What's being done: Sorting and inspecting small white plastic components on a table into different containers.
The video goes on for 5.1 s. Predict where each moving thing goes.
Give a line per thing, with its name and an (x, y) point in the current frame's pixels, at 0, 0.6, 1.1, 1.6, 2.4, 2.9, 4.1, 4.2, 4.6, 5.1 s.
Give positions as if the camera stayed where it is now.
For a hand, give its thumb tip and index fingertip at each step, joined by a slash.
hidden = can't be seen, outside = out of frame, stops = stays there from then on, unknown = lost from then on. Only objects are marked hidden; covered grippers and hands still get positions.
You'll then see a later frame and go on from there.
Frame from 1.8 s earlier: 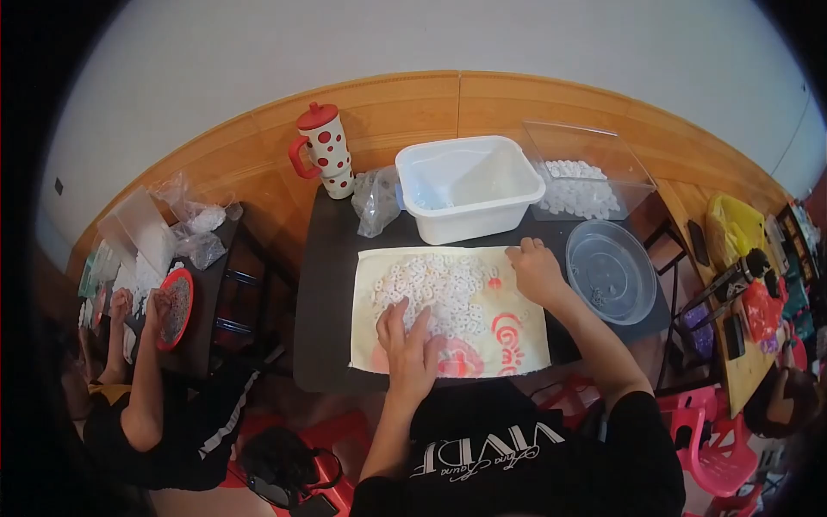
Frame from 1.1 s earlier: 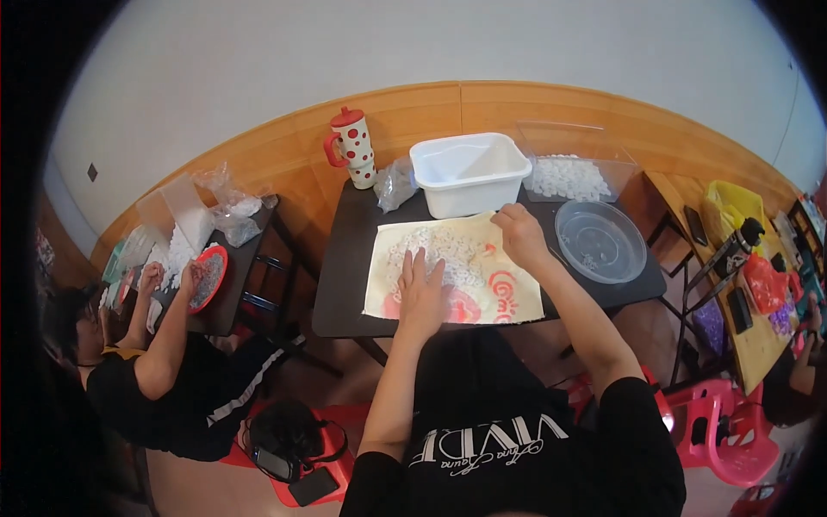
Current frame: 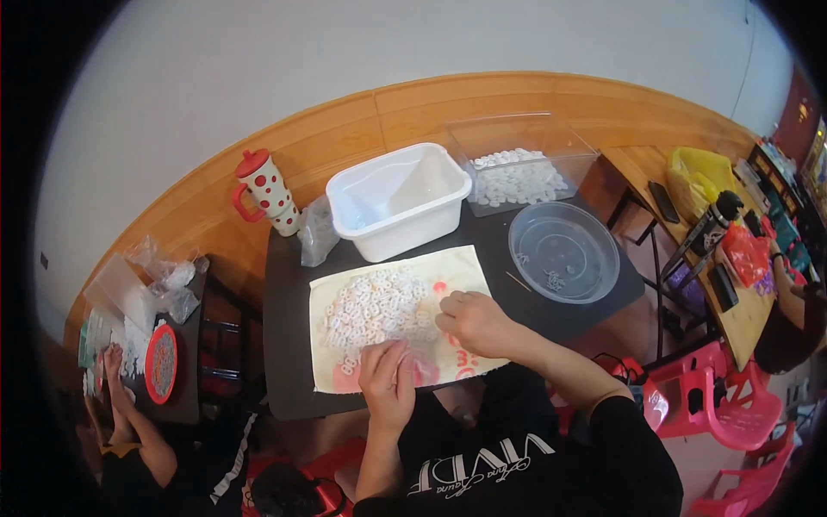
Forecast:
left hand: (406, 356)/(403, 340) (430, 343)/(432, 337) (435, 347)/(434, 342) (435, 349)/(435, 339) (437, 349)/(438, 340) (438, 349)/(439, 339) (436, 350)/(433, 328) stops
right hand: (453, 332)/(451, 327) (537, 275)/(534, 264) (550, 263)/(547, 260) (556, 262)/(548, 262) (563, 263)/(556, 259) (558, 264)/(549, 261) (447, 340)/(434, 327) (446, 340)/(433, 328) (437, 340)/(426, 333) (441, 332)/(429, 321)

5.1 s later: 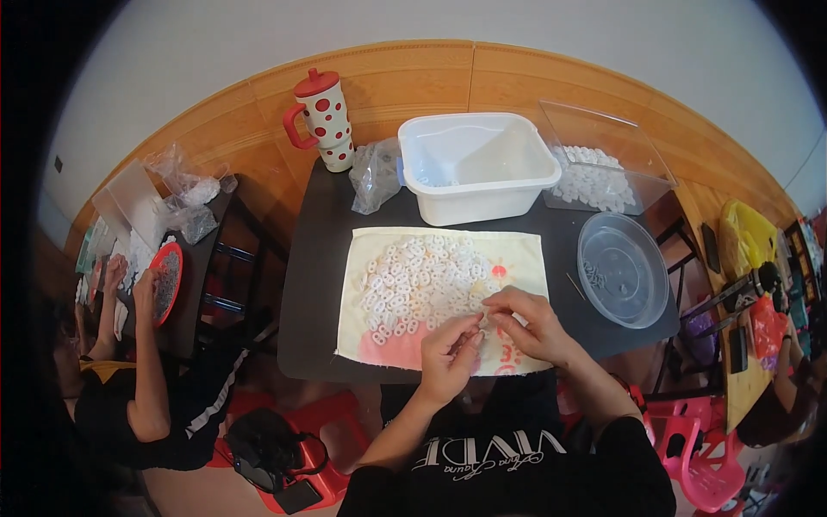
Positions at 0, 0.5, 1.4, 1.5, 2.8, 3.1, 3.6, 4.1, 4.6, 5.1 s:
small white plastic piece: (482, 324) (480, 327) (465, 321) (465, 322) (472, 324) (476, 327) stops
small white plastic piece: hidden hidden hidden hidden (498, 308) (498, 305) (480, 317) (479, 318) stops
left hand: (479, 338)/(480, 318) (476, 338)/(477, 323) (458, 328)/(458, 316) (457, 327)/(457, 316) (463, 330)/(466, 317) (467, 333)/(470, 319) stops
right hand: (494, 322)/(485, 308) (492, 329)/(478, 320) (483, 334)/(486, 325) (483, 333)/(487, 324) (501, 317)/(499, 308) (502, 308)/(497, 303) (491, 318)/(482, 310) (489, 319)/(482, 311) (489, 323)/(480, 317) (488, 331)/(476, 318)

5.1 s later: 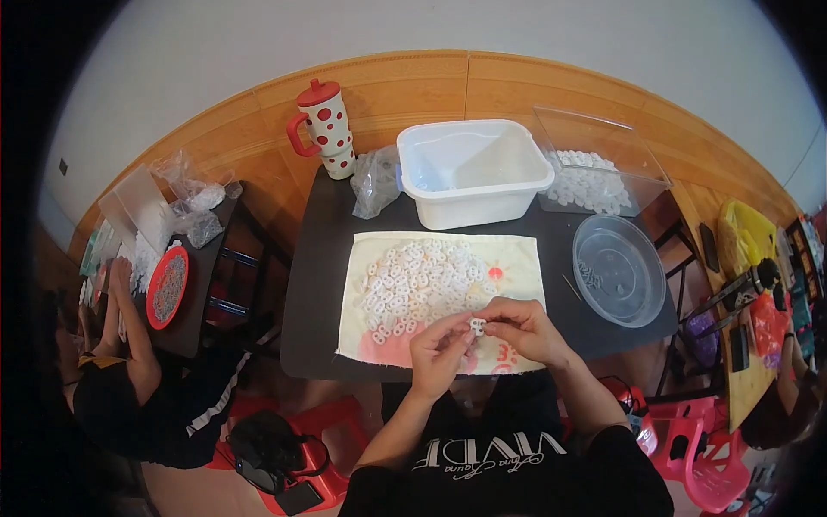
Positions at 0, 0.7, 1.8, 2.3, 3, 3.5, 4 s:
small white plastic piece: (477, 331) (489, 334) (488, 337) hidden hidden hidden (608, 146)
small white plastic piece: (477, 323) (490, 332) (489, 336) hidden hidden hidden (608, 146)
left hand: (468, 336)/(468, 314) (477, 337)/(479, 317) (478, 342)/(486, 323) (474, 346)/(482, 331) (470, 355)/(479, 346) (473, 355)/(481, 344) (469, 344)/(478, 326)
right hand: (485, 331)/(472, 318) (498, 338)/(490, 327) (498, 339)/(494, 335) (498, 348)/(491, 341) (499, 362)/(489, 353) (497, 360)/(491, 353) (620, 155)/(619, 153)

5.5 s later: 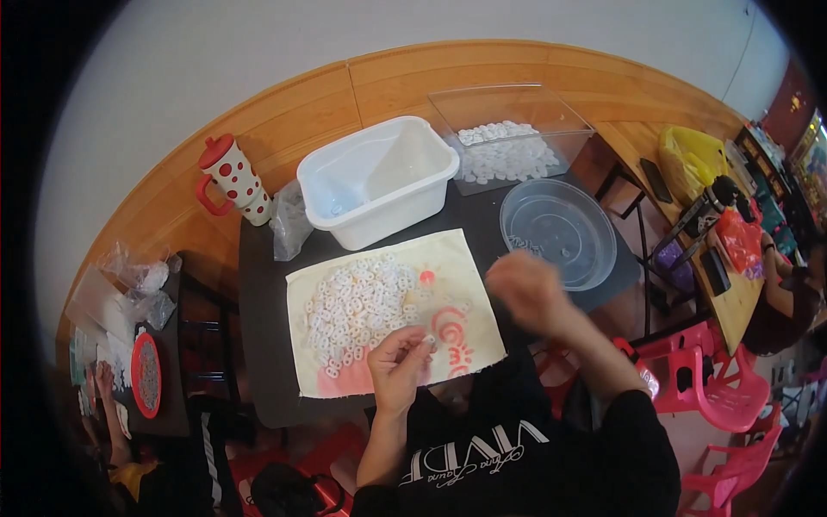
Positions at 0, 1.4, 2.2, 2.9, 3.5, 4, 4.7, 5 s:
right hand: (498, 292)/(496, 284) (447, 321)/(441, 318) (445, 329)/(436, 322) (431, 333)/(420, 327) (433, 326)/(421, 321) (431, 331)/(416, 320) (427, 333)/(419, 325) (439, 325)/(429, 310)

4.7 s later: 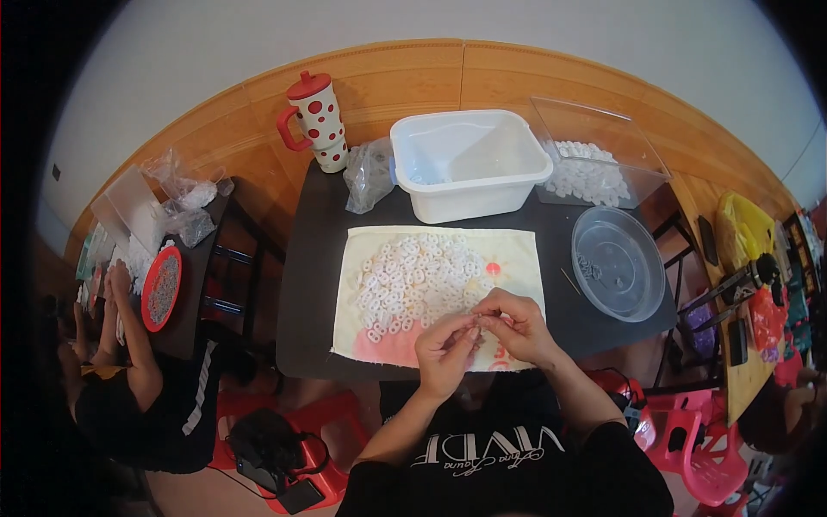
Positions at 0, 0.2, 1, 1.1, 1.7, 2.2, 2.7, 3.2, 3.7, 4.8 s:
small white plastic piece: (477, 322) (480, 326) (476, 321) (477, 322) (476, 322) (480, 323) (482, 328) (484, 330) (483, 329) (488, 336)
small white plastic piece: hidden hidden hidden hidden hidden hidden (485, 308) (483, 318) (484, 319) (489, 333)
right hand: (481, 322)/(475, 312) (493, 317)/(488, 301) (500, 292)/(498, 283) (499, 291)/(497, 283) (507, 308)/(502, 297) (500, 311)/(505, 307) (495, 315)/(493, 309) (493, 322)/(492, 318) (495, 322)/(495, 318) (496, 336)/(495, 333)

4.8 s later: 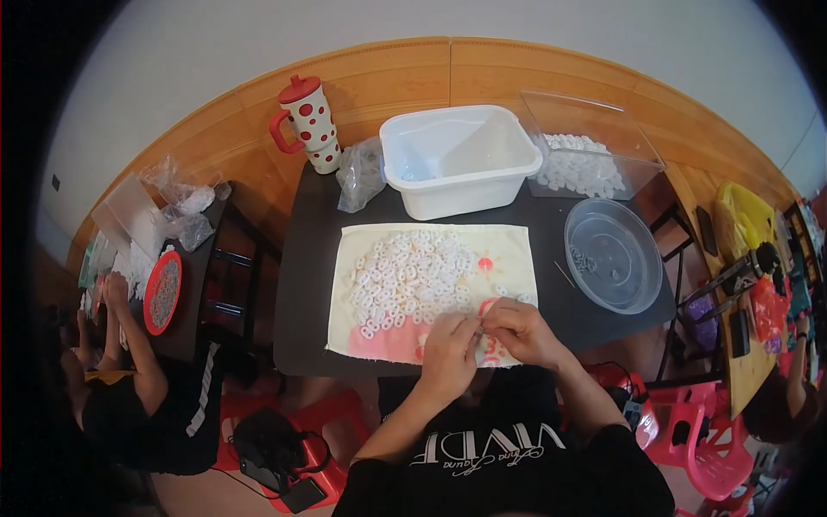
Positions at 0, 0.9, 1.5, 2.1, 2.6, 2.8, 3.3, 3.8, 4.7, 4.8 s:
small white plastic piece: (481, 331) hidden hidden (592, 124) hidden hidden hidden hidden hidden hidden
small white plastic piece: (482, 328) hidden hidden (592, 124) hidden hidden hidden hidden hidden hidden
small white plastic piece: hidden hidden hidden hidden hidden (468, 306) (483, 324) (467, 312) (474, 325) (474, 324)
left hand: (471, 335)/(478, 319) (463, 349)/(471, 344) (463, 353)/(470, 347) (472, 341)/(476, 323) (459, 333)/(460, 323) (458, 331)/(458, 320) (477, 331)/(474, 325) (466, 325)/(464, 310) (471, 330)/(472, 319) (470, 330)/(471, 319)
right hand: (489, 331)/(487, 328) (487, 355)/(486, 348) (487, 360)/(483, 350) (604, 143)/(604, 142) (469, 295)/(468, 290) (472, 308)/(474, 303) (481, 288)/(483, 285) (478, 305)/(481, 300) (599, 264)/(594, 262) (595, 266)/(592, 264)

